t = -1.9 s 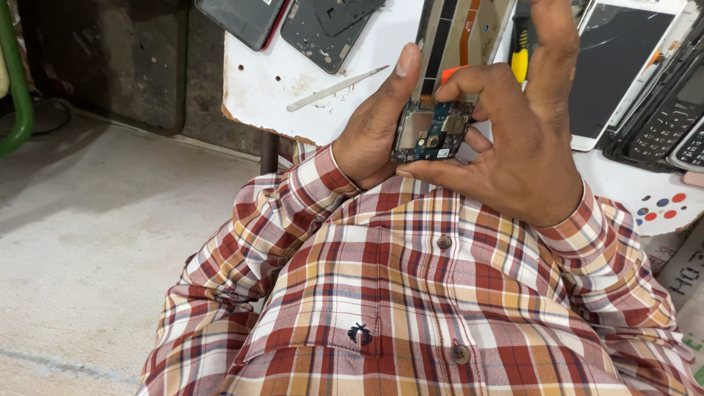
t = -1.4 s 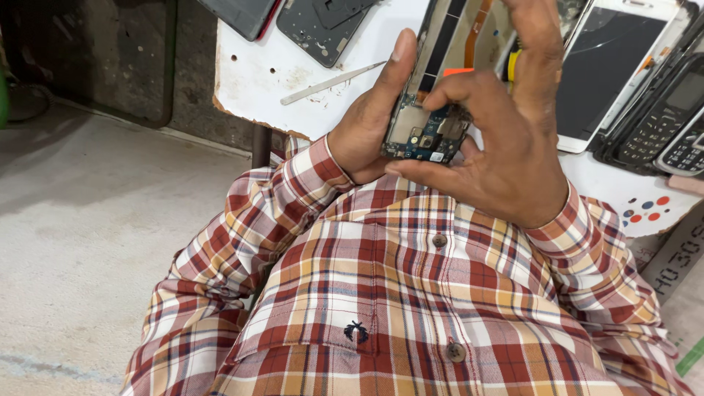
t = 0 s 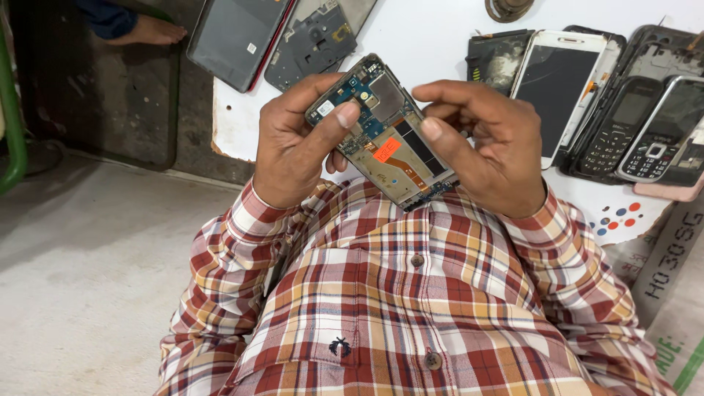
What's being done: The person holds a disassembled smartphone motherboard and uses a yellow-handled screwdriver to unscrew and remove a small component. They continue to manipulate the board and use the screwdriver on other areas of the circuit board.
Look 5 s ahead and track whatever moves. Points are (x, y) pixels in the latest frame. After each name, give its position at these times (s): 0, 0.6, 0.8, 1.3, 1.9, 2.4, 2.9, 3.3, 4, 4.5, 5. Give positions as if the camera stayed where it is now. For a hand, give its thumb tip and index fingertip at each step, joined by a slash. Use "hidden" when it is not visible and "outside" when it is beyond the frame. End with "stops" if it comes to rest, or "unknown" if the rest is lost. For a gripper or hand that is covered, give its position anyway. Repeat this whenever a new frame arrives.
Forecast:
opened smartphone with exposed circuit board: (383, 134) (369, 133) (372, 133) (371, 133) (361, 132) (358, 123) (275, 98) (292, 97) (416, 86) (414, 93) (417, 92)
yellow and black screwdriver: (476, 98) (476, 98) (476, 98) (476, 98) (476, 98) (476, 98) (484, 108) (595, 93) (515, 71) (505, 66) (505, 69)
left hand: (348, 109)/(360, 89) (345, 95)/(347, 70) (347, 95)/(350, 73) (347, 100)/(349, 76) (360, 111)/(353, 82) (353, 102)/(349, 82) (276, 70)/(238, 28) (307, 82)/(250, 11) (423, 123)/(406, 63) (424, 131)/(408, 74) (427, 130)/(412, 69)
right hand: (432, 125)/(422, 95) (413, 122)/(403, 90) (413, 122)/(405, 91) (414, 124)/(405, 92) (489, 95)/(489, 75) (502, 147)/(517, 140) (486, 115)/(505, 111) (580, 112)/(619, 77) (499, 78)/(575, 45) (489, 74)/(561, 41) (492, 77)/(567, 45)

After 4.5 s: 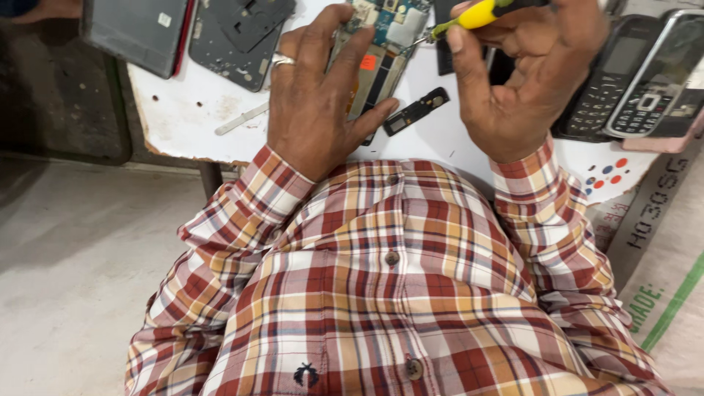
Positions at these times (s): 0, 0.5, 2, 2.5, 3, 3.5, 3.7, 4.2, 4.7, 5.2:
yellow and black screwdriver: hidden hidden (469, 34) hidden (394, 76) (462, 62) (433, 68) hidden (336, 102) (370, 94)
left hand: (391, 102)/(363, 34) (394, 101)/(366, 28) (389, 104)/(361, 27) (391, 101)/(359, 18) (388, 103)/(355, 14) (389, 102)/(357, 19) (384, 105)/(352, 19) stops
right hand: (459, 28)/outside (463, 32)/outside (442, 45)/(518, 11) (405, 52)/(475, 20) (420, 54)/(481, 15) (409, 44)/outside (412, 45)/outside (388, 77)/(440, 36) (402, 57)/(461, 8) (415, 53)/(476, 1)

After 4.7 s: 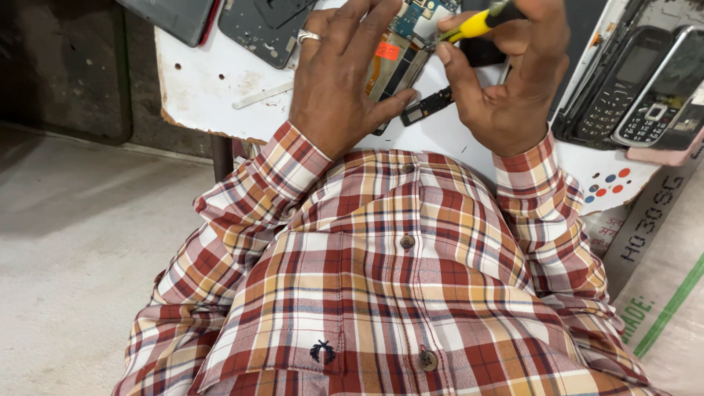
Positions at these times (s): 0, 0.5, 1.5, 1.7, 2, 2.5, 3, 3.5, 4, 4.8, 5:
opened smartphone with exposed circuit board: (393, 48) (395, 47) (393, 47) (395, 45) (391, 37) (400, 35) (398, 28) (400, 27) (406, 25) (401, 30) (400, 30)
yellow and black screwdriver: (475, 25) (483, 18) (481, 15) (480, 16) (475, 7) outside outside outside outside outside outside
left hand: (407, 95)/(391, 2) (407, 95)/outside (403, 93)/outside (407, 92)/outside (405, 81)/outside (387, 132)/(394, 24) (398, 130)/(387, 21) (401, 130)/(388, 19) (407, 127)/(391, 14) (402, 129)/(387, 15) (403, 131)/(387, 17)
right hand: (440, 43)/outside (454, 40)/outside (443, 35)/outside (438, 43)/outside (435, 29)/outside (450, 16)/outside (456, 6)/outside (465, 4)/outside (463, 10)/outside (450, 18)/outside (454, 15)/outside

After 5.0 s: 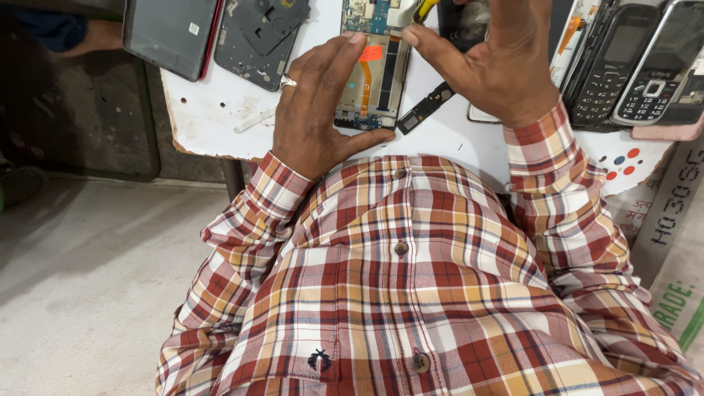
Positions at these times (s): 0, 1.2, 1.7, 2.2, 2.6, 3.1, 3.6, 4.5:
opened smartphone with exposed circuit board: (373, 48) (379, 44) (379, 46) (380, 46) (379, 49) (378, 52) (374, 51) (370, 73)
yellow and black screwdriver: (427, 4) outside outside outside (441, 1) (439, 7) (427, 8) (425, 12)
dark gray phone back cover with red edge: (171, 20) (171, 20) (171, 20) (171, 20) (171, 20) (171, 20) (171, 20) (185, 26)
left hand: (393, 141)/(356, 39) (398, 141)/(358, 37) (397, 140)/(358, 37) (398, 142)/(359, 38) (397, 144)/(358, 42) (394, 143)/(357, 43) (394, 144)/(356, 42) (174, 93)/(192, 118)

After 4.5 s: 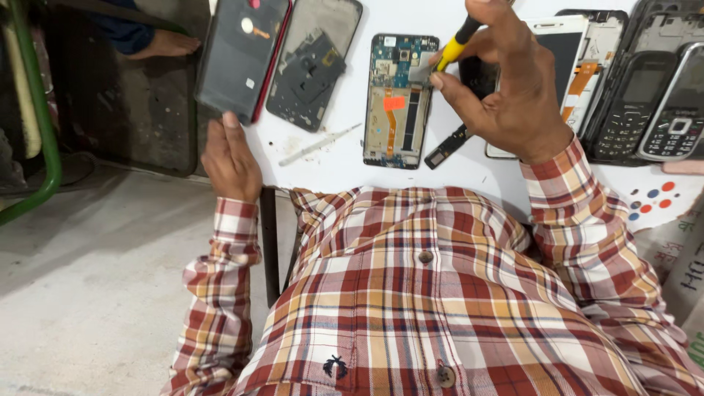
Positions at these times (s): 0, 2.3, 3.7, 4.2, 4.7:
opened smartphone with exposed circuit board: (399, 101) (406, 68) (415, 67) (414, 70) (406, 127)
yellow and black screwdriver: (452, 51) hidden hidden hidden (427, 66)
left hand: (225, 110)/(237, 133) (417, 149)/(404, 72) (419, 145)/(404, 72) (423, 146)/(406, 74) (442, 84)/(428, 50)

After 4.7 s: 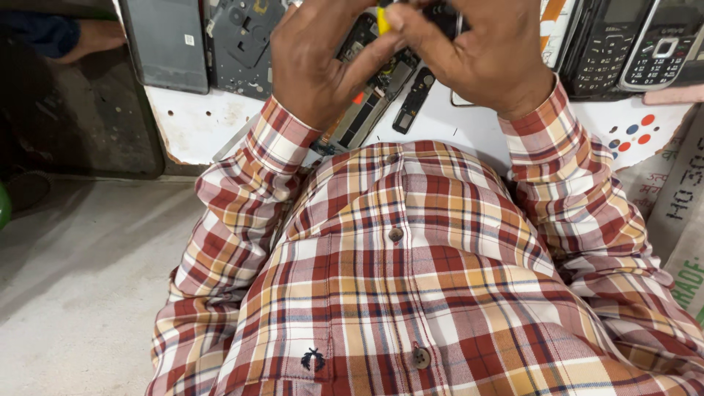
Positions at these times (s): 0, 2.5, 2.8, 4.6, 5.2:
opened smartphone with exposed circuit board: (363, 97) outside (403, 9) (371, 24) (388, 222)
yellow and black screwdriver: (384, 20) outside hidden outside (397, 194)
left hand: (404, 40)/outside outside outside outside (402, 200)/(393, 188)

